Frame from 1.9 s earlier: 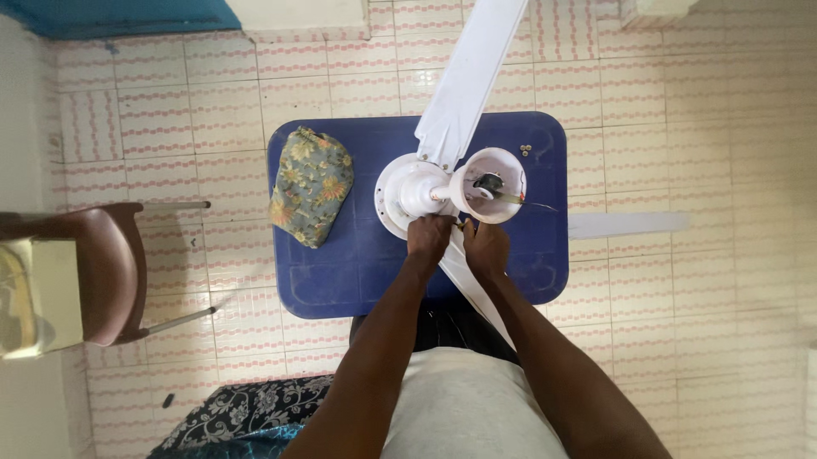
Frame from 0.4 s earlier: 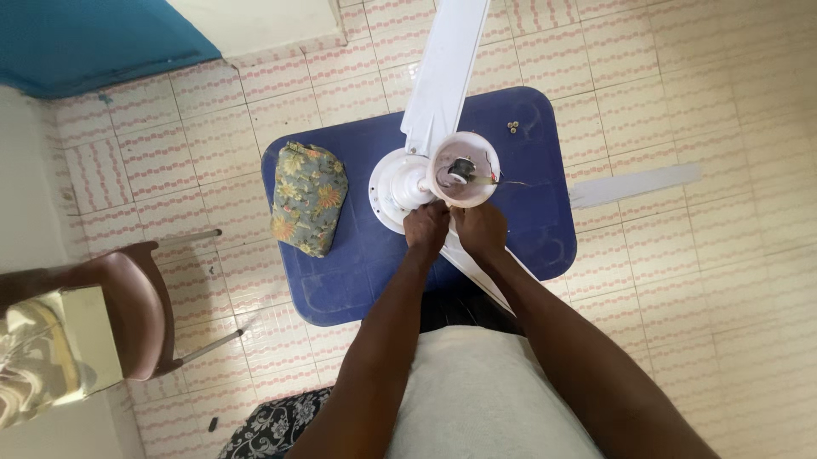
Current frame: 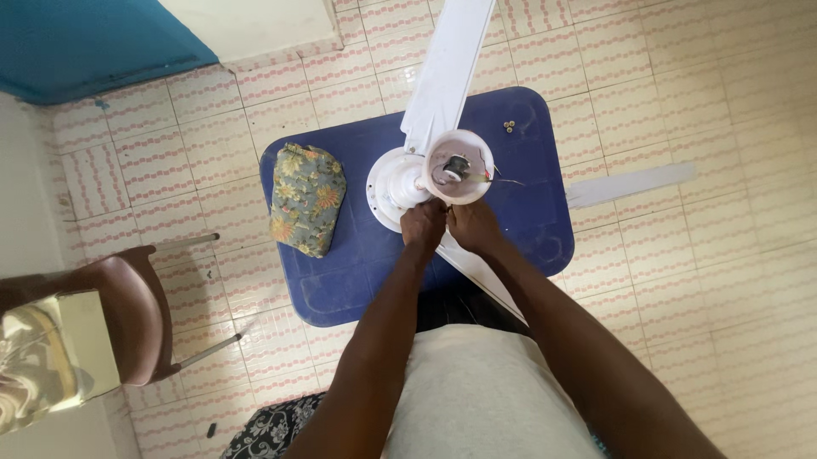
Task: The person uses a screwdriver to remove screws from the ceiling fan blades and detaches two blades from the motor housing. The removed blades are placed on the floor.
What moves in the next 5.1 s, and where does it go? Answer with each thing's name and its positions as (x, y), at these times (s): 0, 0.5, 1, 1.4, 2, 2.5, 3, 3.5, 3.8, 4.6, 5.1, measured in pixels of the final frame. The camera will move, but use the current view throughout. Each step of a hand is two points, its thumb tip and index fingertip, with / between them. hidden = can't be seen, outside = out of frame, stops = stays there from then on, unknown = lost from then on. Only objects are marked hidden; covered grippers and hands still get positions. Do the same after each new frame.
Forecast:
right hand: (450, 213)/(454, 205) (445, 209)/(451, 201) (447, 205)/(454, 196) (445, 212)/(452, 201) (449, 211)/(455, 195) (446, 209)/(458, 188) (449, 214)/(463, 195) (450, 210)/(462, 204) (449, 207)/(462, 205) (448, 217)/(462, 202) (444, 218)/(458, 208)

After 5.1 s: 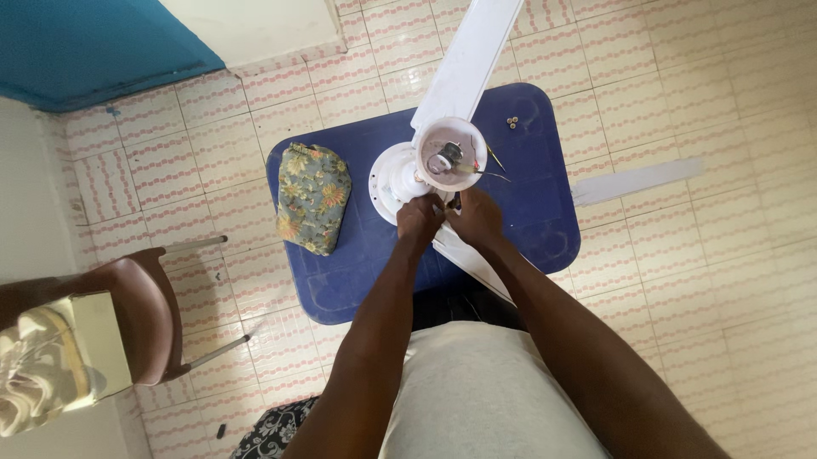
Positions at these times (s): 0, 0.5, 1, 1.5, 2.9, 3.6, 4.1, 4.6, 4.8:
white fan blade: (475, 264) (474, 263) (476, 263) (475, 263) (491, 273) (488, 270) (490, 272) (500, 290) (499, 293)
yellow and black screwdriver: (456, 203) (453, 205) (453, 205) (455, 203) (476, 219) (478, 222) (479, 219) (488, 230) (495, 234)
left hand: (445, 215)/(441, 209) (446, 214)/(443, 210) (443, 214)/(444, 210) (440, 208)/(437, 204) (445, 221)/(442, 217) (450, 222)/(443, 213) (448, 220)/(446, 220) stops
right hand: (447, 209)/(462, 199) (449, 205)/(459, 205) (450, 203)/(461, 198) (445, 209)/(459, 201) (471, 226)/(474, 220) (469, 223)/(474, 224) (472, 222)/(477, 220) (481, 229)/(485, 233) (485, 233)/(487, 239)

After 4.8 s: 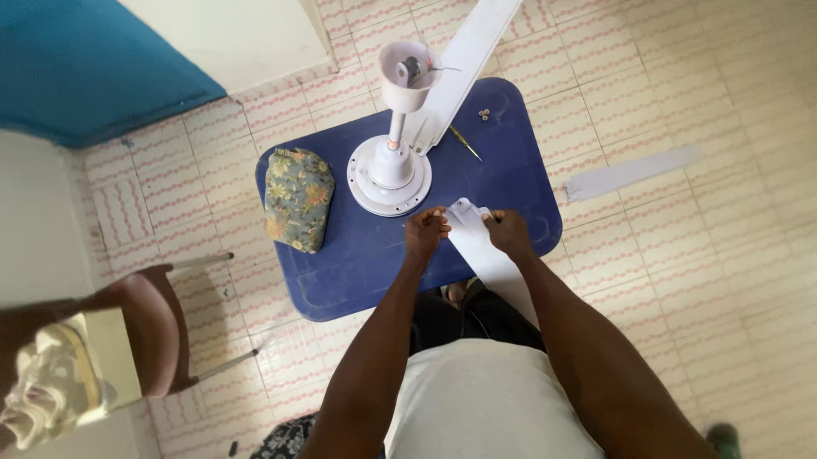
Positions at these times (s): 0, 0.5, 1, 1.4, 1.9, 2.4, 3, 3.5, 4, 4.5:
white fan blade: (499, 274) (532, 266) (584, 203) (587, 189) (588, 199) (589, 205) (585, 203) (582, 204) (583, 205) (592, 194)
yellow and black screwdriver: (492, 217) (527, 202) (557, 136) hidden hidden hidden hidden hidden hidden hidden
small metal screw: (443, 214) (460, 177) (476, 129) (484, 130) (480, 128) (476, 130) stops
left hand: (440, 212)/(445, 210) (461, 177)/(455, 172) (475, 125)/(475, 124) (482, 132)/(481, 129) (482, 134)/(478, 131) (483, 139)/(473, 126) (479, 133)/(474, 137) (477, 132)/(474, 138) (473, 123)/(468, 131) (548, 156)/(555, 169)
right hand: (482, 216)/(485, 222) (515, 201)/(520, 212) (543, 135)/(545, 145) (550, 102)/(552, 119) (557, 114)/(562, 130) (562, 118)/(566, 135) (563, 115)/(562, 130) (559, 118)/(559, 135) (559, 121)/(561, 137) (559, 113)/(578, 130)

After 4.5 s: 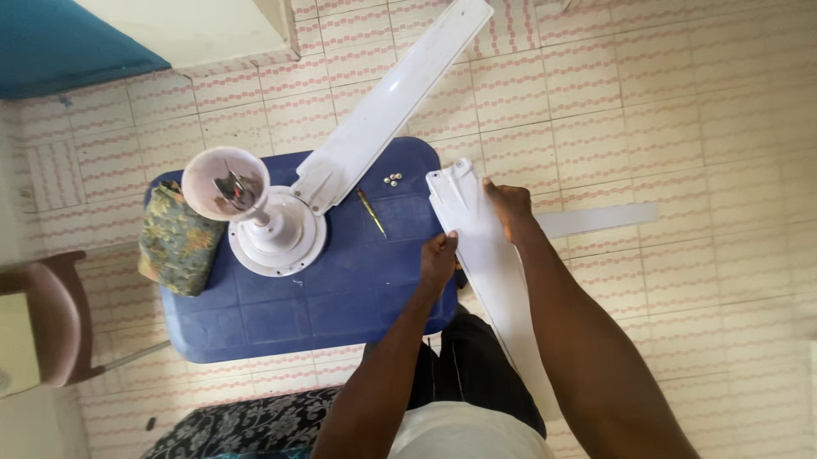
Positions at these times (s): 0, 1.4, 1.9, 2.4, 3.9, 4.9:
white fan blade: (495, 280) (663, 307) (746, 296) (726, 262) (574, 222) (583, 218)
yellow and black screwdriver: hidden (669, 339) (750, 323) (747, 284) (591, 237) (602, 237)
left hand: (457, 232)/(465, 245) (589, 285)/(593, 287) (642, 272)/(641, 277) (625, 256)/(626, 262) (522, 241)/(528, 244) (539, 237)/(536, 241)
right hand: (486, 180)/(501, 204) (663, 323)/(652, 325) (746, 311)/(731, 308) (738, 274)/(726, 278) (582, 232)/(577, 234) (596, 234)/(587, 238)

